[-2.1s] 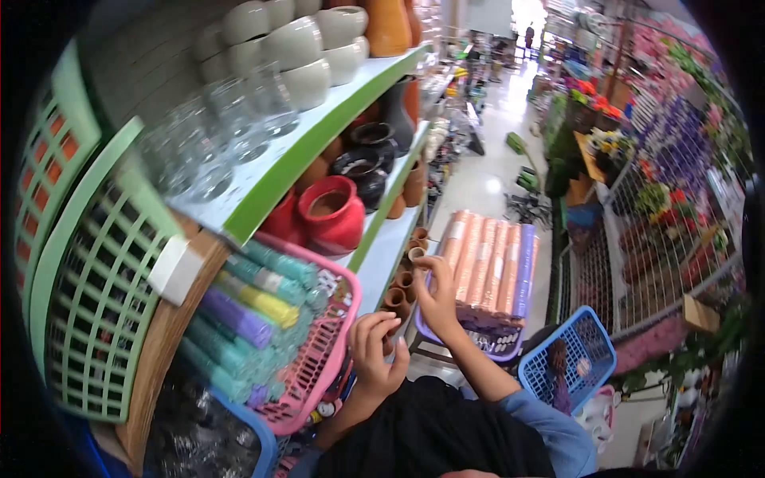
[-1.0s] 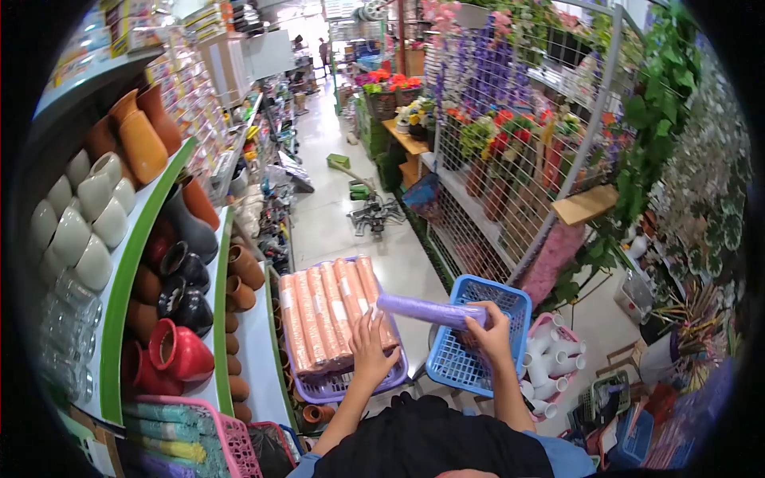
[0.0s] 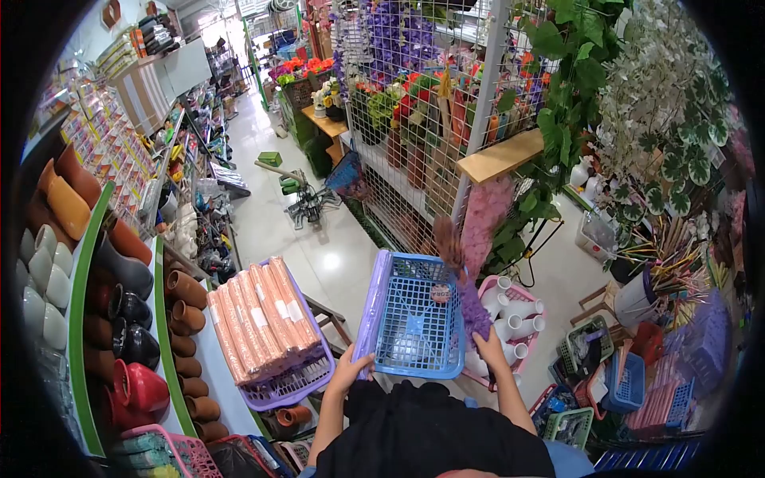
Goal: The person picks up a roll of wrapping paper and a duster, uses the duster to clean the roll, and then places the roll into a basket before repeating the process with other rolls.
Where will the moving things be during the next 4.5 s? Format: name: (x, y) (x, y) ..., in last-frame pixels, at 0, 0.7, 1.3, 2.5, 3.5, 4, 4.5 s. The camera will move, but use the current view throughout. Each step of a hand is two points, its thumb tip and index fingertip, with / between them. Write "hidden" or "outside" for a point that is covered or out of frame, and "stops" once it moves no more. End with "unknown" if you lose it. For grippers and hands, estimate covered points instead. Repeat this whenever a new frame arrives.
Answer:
purple wrapping paper roll: (373, 311) (395, 303) (407, 303) (418, 325) (409, 329) (402, 325) (397, 338)
brown and purple duster: (463, 282) (424, 321) (442, 330) (429, 367) (458, 315) (435, 348) (461, 306)
left hand: (373, 356)/(371, 346) (381, 356)/(370, 331) (394, 353)/(386, 325) (394, 373)/(402, 342) (386, 372)/(403, 340) (375, 335)/(394, 336) (384, 343)/(400, 343)
right hand: (471, 335)/(478, 327) (485, 354)/(485, 349) (493, 374)/(492, 369) (495, 388)/(493, 381) (503, 368)/(501, 362) (498, 380)/(496, 374) (504, 363)/(503, 357)

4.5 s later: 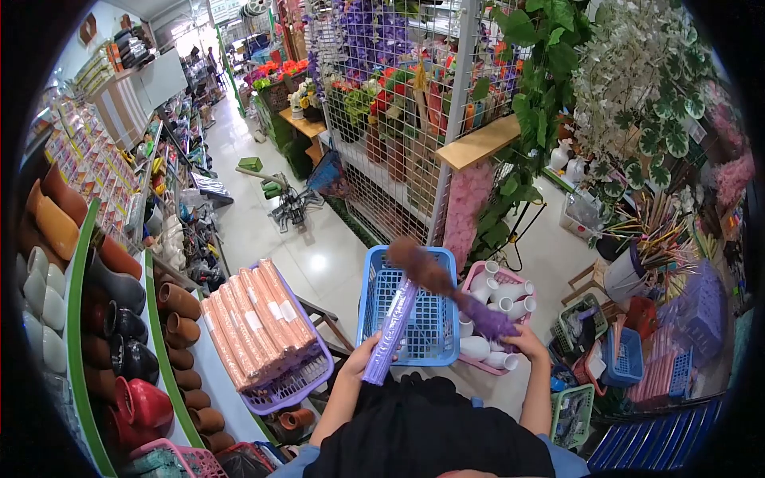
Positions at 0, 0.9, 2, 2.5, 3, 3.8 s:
purple wrapping paper roll: (392, 325) (389, 316) (361, 338) (357, 349) (283, 359) outside
brown and purple duster: (452, 290) (422, 354) (413, 317) (408, 318) (413, 324) (413, 324)
left hand: (379, 333)/(395, 332) (373, 325)/(395, 328) (352, 337)/(374, 332) (352, 349)/(366, 349) (300, 368)/(295, 356) outside
right hand: (499, 343)/(497, 338) (495, 363)/(491, 357) (444, 350)/(447, 336) (424, 345)/(428, 331) (331, 398)/(322, 368) outside/(165, 466)

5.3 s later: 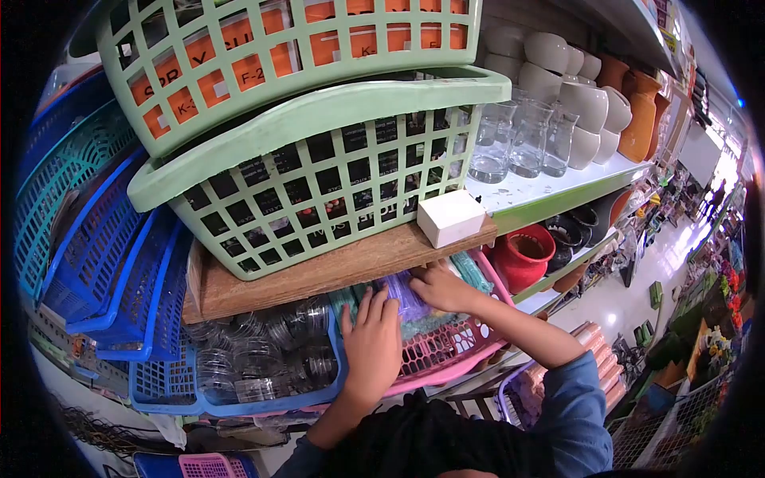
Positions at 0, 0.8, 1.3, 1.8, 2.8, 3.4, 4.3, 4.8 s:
purple wrapping paper roll: (404, 292) (409, 273) (409, 273) (409, 273) (409, 273) (409, 273) hidden hidden
peach wrapping paper roll: (601, 391) (601, 391) (598, 397) (601, 426) outside outside outside outside
left hand: (398, 320)/(393, 305) (509, 360)/(517, 343) (559, 411)/(568, 402) (558, 427)/(570, 409) outside outside outside outside
right hand: (410, 283)/(410, 271) (519, 329)/(518, 309) (568, 416)/(581, 421) (584, 459)/(583, 461) outside outside outside outside

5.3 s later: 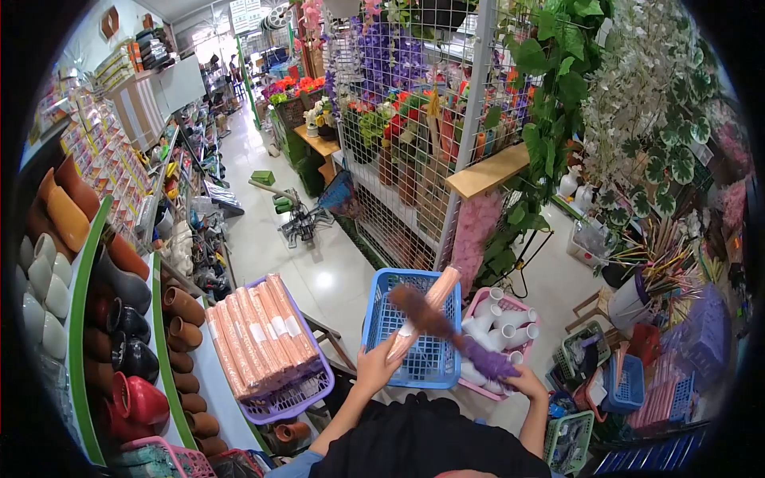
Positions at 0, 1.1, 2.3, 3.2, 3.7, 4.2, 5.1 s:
brown and purple duster: (452, 335) (438, 332) (420, 365) (435, 344) (451, 312) (445, 309) (452, 310)
peach wrapping paper roll: (421, 317) (418, 317) (396, 320) (398, 324) (387, 340) stops
left hand: (403, 360)/(395, 334) (393, 356)/(390, 331) (366, 339)/(389, 349) (382, 354)/(396, 351) (371, 343)/(402, 346) (374, 350)/(394, 349) (381, 339)/(399, 344)
right hand: (500, 382)/(498, 377) (496, 371)/(495, 367) (490, 382)/(485, 377) (501, 375)/(495, 369) (495, 363)/(492, 358) (487, 366)/(484, 360) (492, 364)/(490, 359)

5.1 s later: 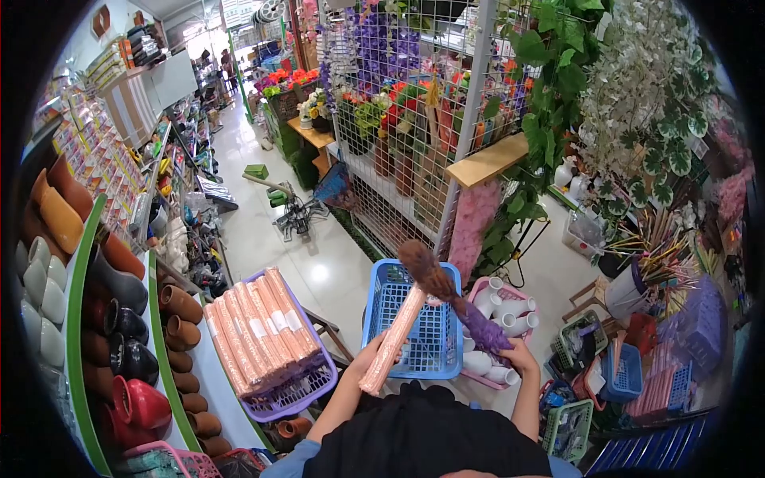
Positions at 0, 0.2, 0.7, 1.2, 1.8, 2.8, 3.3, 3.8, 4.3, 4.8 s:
brown and purple duster: (454, 300) (421, 358) (434, 313) (420, 329) (405, 335) stops
peach wrapping paper roll: (396, 336) (396, 323) (378, 328) (374, 337) (227, 409) outside outside outside stops
peach wrapping paper roll: (257, 325) (257, 325) (257, 325) (257, 325) (257, 325) (257, 325) (257, 325) (257, 325) (257, 325) (288, 330)
left hand: (385, 331)/(403, 335) (376, 327)/(396, 330) (366, 331)/(386, 328) (367, 346)/(365, 325) (264, 412)/(226, 413) outside outside (175, 477)/(151, 466) (240, 387)/(234, 377) (269, 363)/(258, 335)
right hand: (496, 353)/(494, 348) (491, 378)/(488, 374) (462, 352)/(464, 347) (435, 348)/(445, 333) (292, 431)/(274, 404) outside outside (145, 453)/(130, 443) (266, 365)/(278, 347) (310, 343)/(315, 334)

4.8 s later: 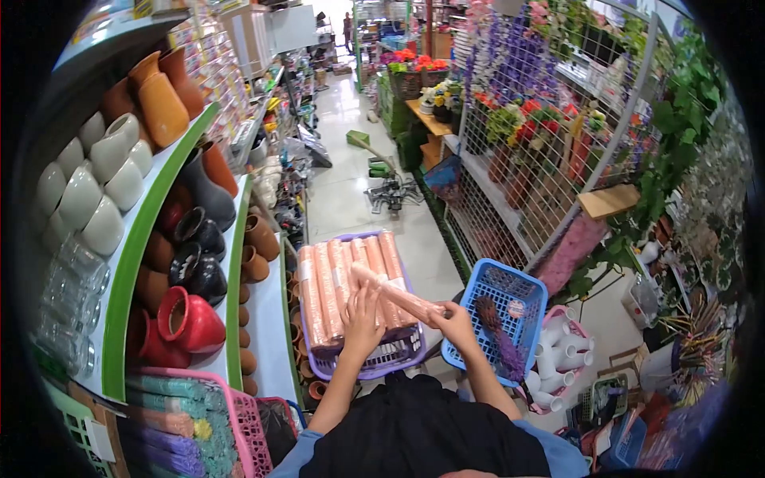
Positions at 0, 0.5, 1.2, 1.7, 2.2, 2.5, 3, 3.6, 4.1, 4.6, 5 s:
brown and purple duster: (500, 336) (500, 336) (551, 294) (545, 308) (534, 318) (542, 311) (542, 305) (554, 304) (504, 345) (475, 372) (491, 358)
peach wrapping paper roll: (398, 295) (503, 332) (497, 308) (506, 319) (501, 318) (498, 313) (497, 308) (503, 309) (492, 329) (484, 318) (483, 324)
left hand: (378, 322)/(381, 291) (471, 359)/(462, 344) (483, 348)/(477, 331) (500, 351)/(496, 335) (489, 353)/(485, 337) (491, 344)/(485, 326) (487, 341)/(480, 321) (490, 350)/(487, 331) (473, 364)/(480, 341) (447, 331)/(460, 347) (455, 337)/(472, 352)
right hand: (432, 313)/(434, 307) (564, 309)/(549, 312) (546, 344)/(552, 334) (560, 362)/(558, 354) (554, 367)/(555, 356) (552, 367)/(550, 361) (553, 359)/(554, 355) (557, 368)/(558, 361) (534, 395)/(533, 390) (528, 405)/(524, 397) (535, 399)/(532, 393)

